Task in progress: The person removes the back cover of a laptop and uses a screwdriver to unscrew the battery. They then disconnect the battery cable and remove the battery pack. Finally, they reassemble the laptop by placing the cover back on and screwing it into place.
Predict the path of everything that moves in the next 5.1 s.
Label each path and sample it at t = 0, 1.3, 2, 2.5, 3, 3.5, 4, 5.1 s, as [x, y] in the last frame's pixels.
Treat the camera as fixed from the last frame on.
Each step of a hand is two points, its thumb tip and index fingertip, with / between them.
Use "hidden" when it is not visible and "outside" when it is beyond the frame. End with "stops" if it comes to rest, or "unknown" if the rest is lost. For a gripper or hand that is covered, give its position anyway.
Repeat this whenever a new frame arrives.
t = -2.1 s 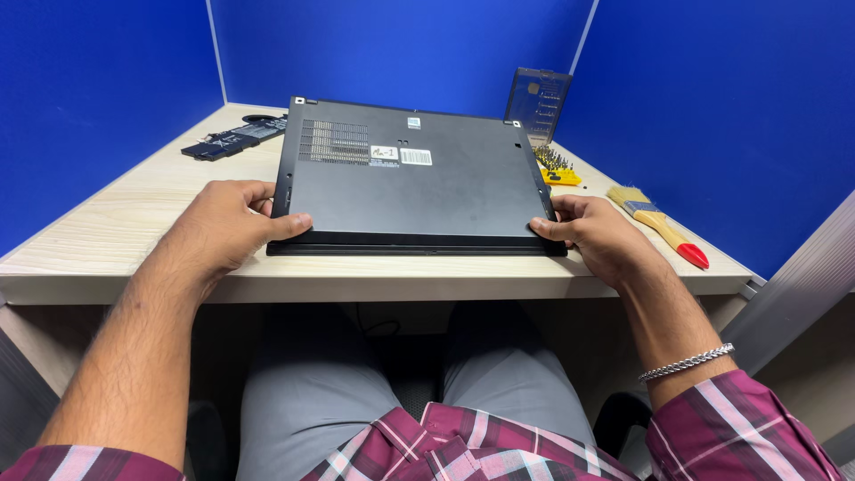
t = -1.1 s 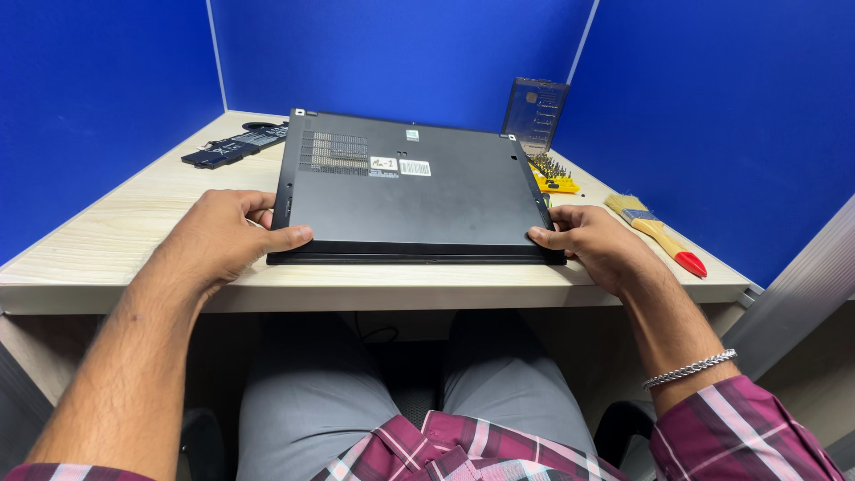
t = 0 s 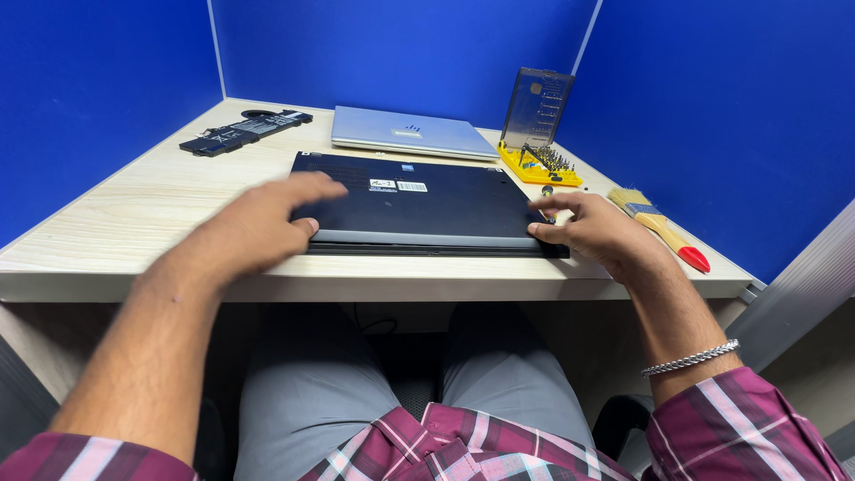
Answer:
black laptop body: [421, 250] [421, 250] [421, 250] [421, 250] [421, 250] [398, 264] [391, 273] [419, 281]
left hand: [325, 225]/[350, 181] [384, 256]/[375, 230] [389, 266]/[346, 234] [367, 233]/[301, 196] [390, 284]/[362, 231] [381, 297]/[363, 246] [375, 296]/[358, 247] [370, 283]/[296, 221]
right hand: [534, 233]/[533, 211] [433, 263]/[432, 230] [536, 272]/[568, 228] [527, 240]/[546, 217] [405, 277]/[405, 230] [397, 320]/[404, 245] [387, 301]/[391, 245] [477, 237]/[498, 206]

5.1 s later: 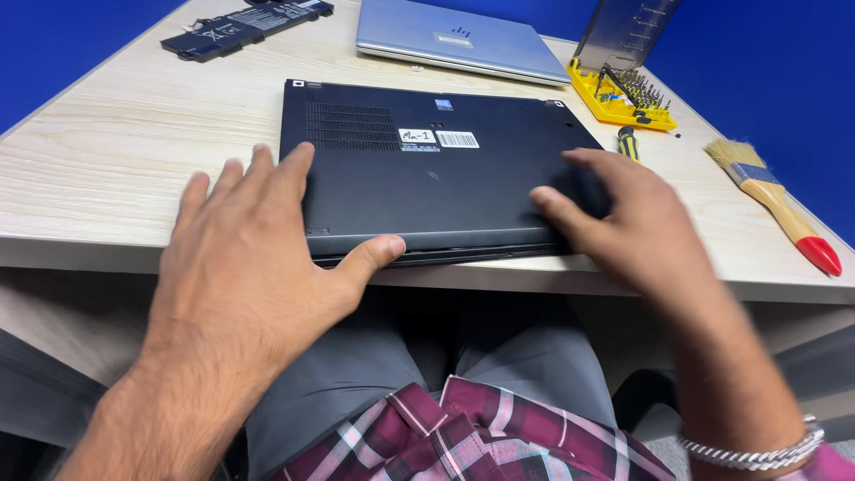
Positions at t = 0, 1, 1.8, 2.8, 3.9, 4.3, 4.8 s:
black laptop back cover: [450, 160] [447, 152] [445, 163] [430, 121] [439, 135] stops
black laptop body: [454, 255] [456, 244] [462, 224] stops
left hand: [389, 248]/[296, 153] [376, 250]/[312, 164] [345, 66]/[304, 62] [304, 5]/[263, 17] [439, 251]/[432, 244] [465, 245]/[455, 243] [476, 240]/[465, 257]
right hand: [534, 196]/[567, 152] [587, 251]/[615, 180] [536, 226]/[574, 146] [594, 157]/[612, 144] [518, 254]/[522, 240] [549, 246]/[554, 249] [584, 237]/[580, 236]

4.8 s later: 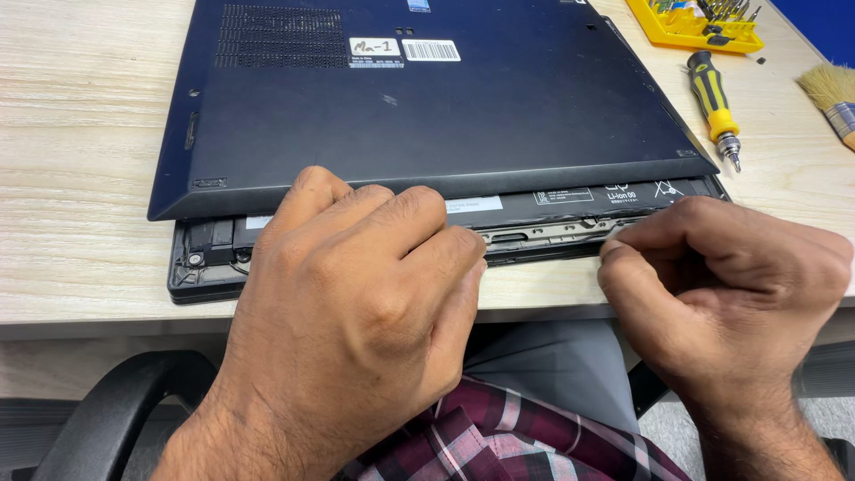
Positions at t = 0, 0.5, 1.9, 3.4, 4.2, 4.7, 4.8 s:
yellow and black screwdriver: [715, 107] [715, 107] [714, 140] [665, 265] [599, 286] [634, 217] [635, 217]
left hand: [467, 253]/[449, 281] [471, 262]/[448, 285] [454, 252]/[433, 242] [391, 239]/[385, 236] [391, 244]/[380, 242] [394, 249]/[365, 252] [395, 242]/[370, 246]
right hand: [629, 234]/[623, 233] [580, 241]/[576, 232] [602, 186]/[603, 167] [522, 281]/[550, 247] [455, 301]/[475, 263] [486, 265]/[516, 226] [485, 265]/[514, 223]

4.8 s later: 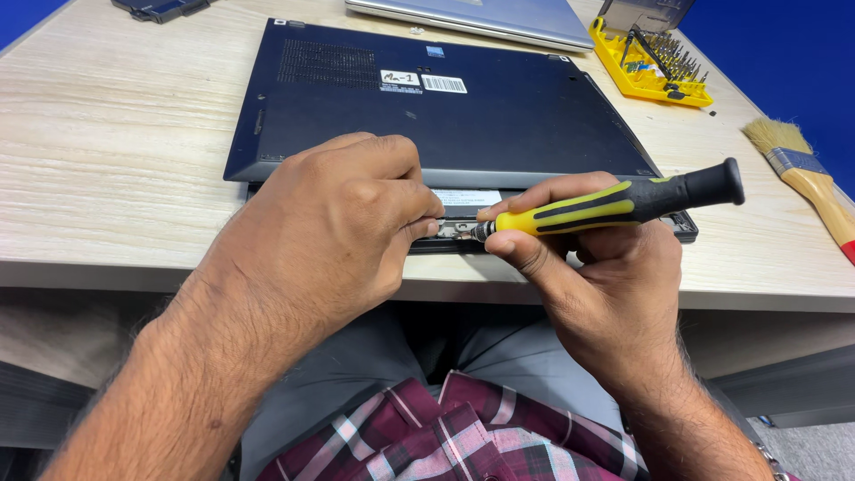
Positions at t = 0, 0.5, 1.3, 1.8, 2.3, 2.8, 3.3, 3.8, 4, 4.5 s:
yellow and black screwdriver: [605, 206] [603, 223] [576, 301] [600, 277] [687, 225] [590, 170] [575, 164] [601, 171] [619, 234] [517, 273]
left hand: [427, 222]/[408, 225] [415, 212]/[406, 225] [412, 211]/[414, 220] [418, 216]/[415, 216] [435, 218]/[418, 221] [431, 220]/[414, 225] [423, 237]/[412, 241] [428, 245]/[422, 241] stops
right hand: [497, 237]/[518, 206] [490, 252]/[513, 217] [474, 272]/[500, 247] [483, 269]/[509, 235] [552, 225]/[585, 216] [502, 196]/[505, 202] [489, 193]/[494, 204] [504, 193]/[511, 192] [530, 214]/[525, 177] [471, 252]/[467, 228]

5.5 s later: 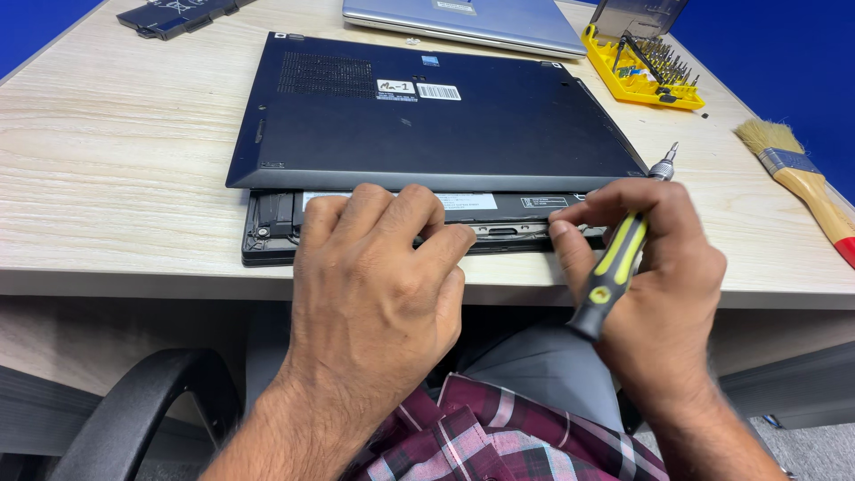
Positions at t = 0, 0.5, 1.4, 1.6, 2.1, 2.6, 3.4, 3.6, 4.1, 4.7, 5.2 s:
yellow and black screwdriver: [621, 254] [610, 253] [670, 246] [674, 243] [628, 249] [629, 260] [722, 147] [779, 143] [719, 166] stops
left hand: [447, 261]/[457, 244] [454, 252]/[472, 240] [505, 263]/[503, 245] [511, 274]/[519, 239] [527, 260]/[534, 232] [490, 250]/[477, 242] [536, 230]/[503, 221] [542, 221]/[504, 222] [543, 222]/[528, 221] [545, 211]/[548, 225] [565, 215]/[559, 226]
right hand: [560, 228]/[595, 203] [547, 238]/[578, 207] [609, 235]/[648, 203] [620, 227]/[659, 199] [574, 238]/[599, 202] [568, 237]/[604, 209] [704, 143]/[712, 119] [796, 116]/[713, 136] [646, 182]/[628, 195] [638, 184]/[621, 194] [642, 180]/[628, 210]

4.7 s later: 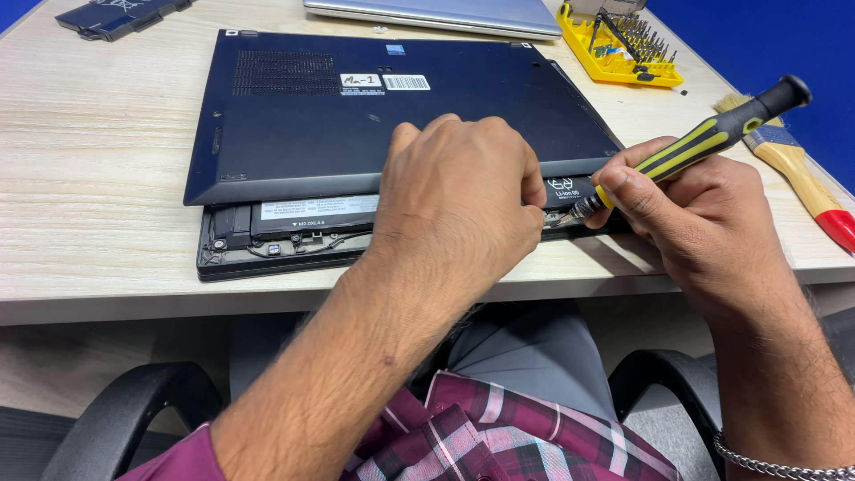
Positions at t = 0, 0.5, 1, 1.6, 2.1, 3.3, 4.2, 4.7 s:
yellow and black screwdriver: [692, 148] [694, 144] [692, 139] [712, 136] [726, 134] [719, 139] [777, 131] [778, 133]
left hand: [520, 204]/[524, 218] [540, 208]/[535, 219] [545, 210]/[538, 219] [545, 208]/[536, 217] [546, 206]/[542, 214] [552, 219]/[550, 221] [571, 230]/[578, 225] [598, 255]/[585, 251]
right hand: [614, 172]/[599, 182] [618, 168]/[607, 199] [614, 163]/[610, 196] [649, 150]/[631, 167] [671, 137]/[646, 171] [646, 151]/[630, 179] [706, 128]/[685, 161] [708, 132]/[689, 169]

